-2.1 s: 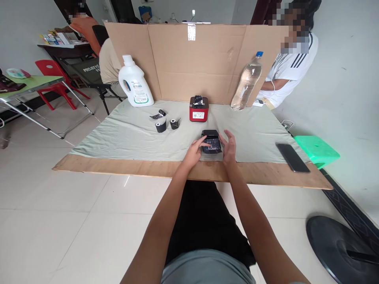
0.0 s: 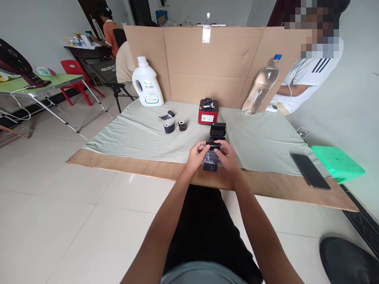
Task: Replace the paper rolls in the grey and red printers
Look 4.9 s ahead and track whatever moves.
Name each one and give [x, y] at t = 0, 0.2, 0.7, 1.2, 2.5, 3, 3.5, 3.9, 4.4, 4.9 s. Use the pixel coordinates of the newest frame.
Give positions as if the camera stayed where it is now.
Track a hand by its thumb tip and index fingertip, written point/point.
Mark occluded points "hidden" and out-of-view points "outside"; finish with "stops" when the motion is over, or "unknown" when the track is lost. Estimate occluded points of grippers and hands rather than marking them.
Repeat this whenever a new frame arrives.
black paper roll with white core: [213, 147] [213, 148] [216, 146] [215, 148] [214, 151] [212, 150] [212, 151] [209, 154] [203, 162] [203, 163]
left hand: [211, 146]/[208, 146] [212, 148]/[209, 143] [213, 150]/[212, 143] [214, 152]/[211, 156] [212, 150]/[208, 151] [214, 155]/[208, 150] [213, 161]/[212, 144] [209, 164]/[212, 143] [201, 169]/[208, 153] [198, 169]/[212, 155]
right hand: [214, 149]/[213, 144] [213, 151]/[213, 143] [221, 147]/[219, 144] [220, 147]/[218, 146] [211, 155]/[213, 148] [216, 150]/[213, 144] [215, 151]/[212, 143] [212, 159]/[206, 150] [209, 159]/[206, 152] [208, 161]/[205, 155]

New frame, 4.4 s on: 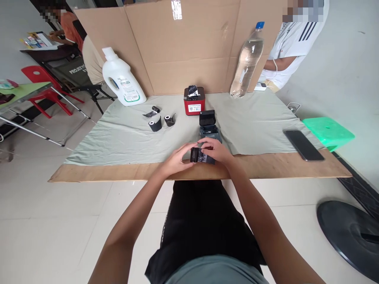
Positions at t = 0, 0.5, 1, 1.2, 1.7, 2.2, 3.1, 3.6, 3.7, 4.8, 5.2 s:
black paper roll with white core: [195, 155] [194, 156] [194, 154] [195, 152] [195, 148] [196, 148] [201, 145] [201, 144] [201, 144] [203, 140] [203, 138]
left hand: [194, 162]/[199, 144] [191, 163]/[203, 146] [190, 161]/[203, 140] [190, 159]/[203, 138] [197, 152]/[195, 147] [198, 156]/[198, 141] [201, 144]/[193, 148] [198, 140]/[194, 143] [198, 140]/[193, 143] [197, 140]/[194, 143] [199, 137]/[202, 136]
right hand: [202, 151]/[197, 144] [201, 153]/[196, 147] [201, 153]/[197, 144] [202, 149]/[198, 143] [201, 147]/[199, 141] [199, 150]/[200, 149] [202, 146]/[199, 144] [203, 143]/[199, 145] [204, 144]/[200, 146] [210, 137]/[203, 134] [207, 142]/[205, 136]

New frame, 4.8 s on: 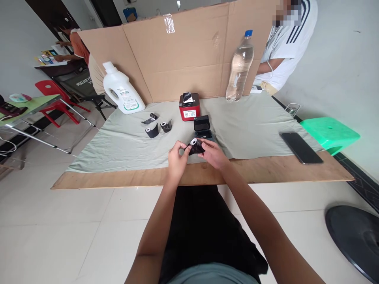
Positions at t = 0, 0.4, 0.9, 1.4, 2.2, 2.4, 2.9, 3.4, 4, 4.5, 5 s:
black paper roll with white core: [195, 146] [195, 144] [188, 147] [184, 151] [136, 127] [139, 128] stops
black paper roll with white core: [166, 126] [166, 126] [166, 126] [166, 126] [166, 126] [166, 126] [166, 126] [166, 126] [166, 126] [166, 126] [175, 124]
left hand: [190, 146]/[187, 150] [190, 143]/[194, 142] [191, 149]/[187, 146] [189, 153]/[183, 151] [144, 125]/[134, 126] [146, 127]/[138, 127] [146, 120]/[141, 126] [150, 127]/[133, 118] [146, 118]/[140, 112] [167, 127]/[167, 122] [178, 125]/[175, 122]
right hand: [201, 143]/[195, 140] [199, 148]/[197, 142] [195, 148]/[196, 149] [190, 160]/[189, 163] [158, 232]/[164, 226] [155, 218]/[163, 213] [159, 219]/[163, 213] [161, 221]/[163, 220] [159, 226]/[160, 221] [161, 223]/[164, 219] [178, 145]/[178, 150]

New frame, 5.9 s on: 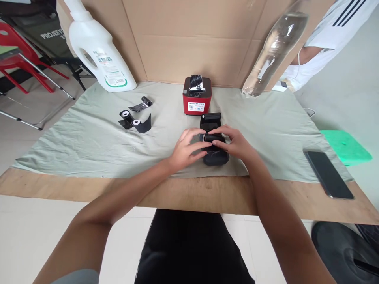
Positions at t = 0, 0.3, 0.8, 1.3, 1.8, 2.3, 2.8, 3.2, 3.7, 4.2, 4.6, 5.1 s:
left hand: [207, 150]/[211, 146] [208, 151]/[209, 152] [207, 150]/[208, 151] [206, 147]/[207, 150] [207, 146]/[208, 138] [205, 147]/[210, 142] [205, 152]/[215, 140] [204, 151]/[215, 143] [202, 158]/[204, 164] [204, 152]/[212, 146] [204, 148]/[208, 147] [200, 147]/[207, 144]
right hand: [212, 142]/[209, 134] [214, 136]/[209, 133] [215, 133]/[212, 130] [223, 123]/[218, 119] [225, 122]/[216, 123] [226, 121]/[216, 123] [217, 131]/[216, 128] [218, 138]/[214, 133] [219, 139]/[214, 131] [219, 140]/[213, 132] [217, 142]/[211, 134] [214, 165]/[222, 143]

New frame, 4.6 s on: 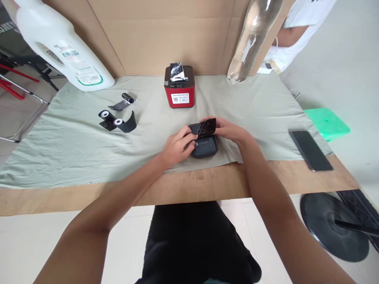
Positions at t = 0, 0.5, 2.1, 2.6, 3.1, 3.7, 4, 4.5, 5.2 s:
grey portable printer: [203, 141] [202, 143] [213, 93] stops
red printer: [179, 87] [179, 87] [180, 88] [190, 121] [190, 130] stops
left hand: [192, 141]/[197, 139] [188, 140]/[195, 136] [161, 79]/[170, 78] [172, 122]/[174, 110] [172, 138]/[172, 123] [172, 143]/[176, 131] [172, 141]/[175, 130] stops
right hand: [204, 133]/[198, 125] [204, 156]/[210, 133] [180, 100]/[191, 80] [198, 133]/[202, 107] [204, 144]/[207, 118] [215, 137]/[209, 119] [215, 136]/[208, 121] stops

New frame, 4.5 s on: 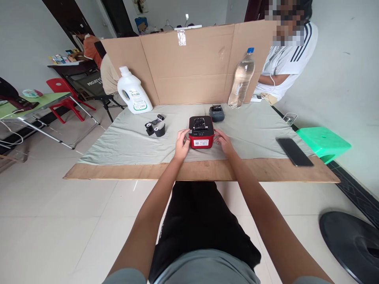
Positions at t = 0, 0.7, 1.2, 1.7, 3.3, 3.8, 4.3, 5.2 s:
right hand: [217, 138]/[213, 131] [218, 139]/[213, 131] [218, 139]/[213, 132] [217, 139]/[211, 132] [202, 117]/[204, 120] [204, 108]/[205, 111] [209, 110]/[203, 114] [209, 117]/[205, 121]

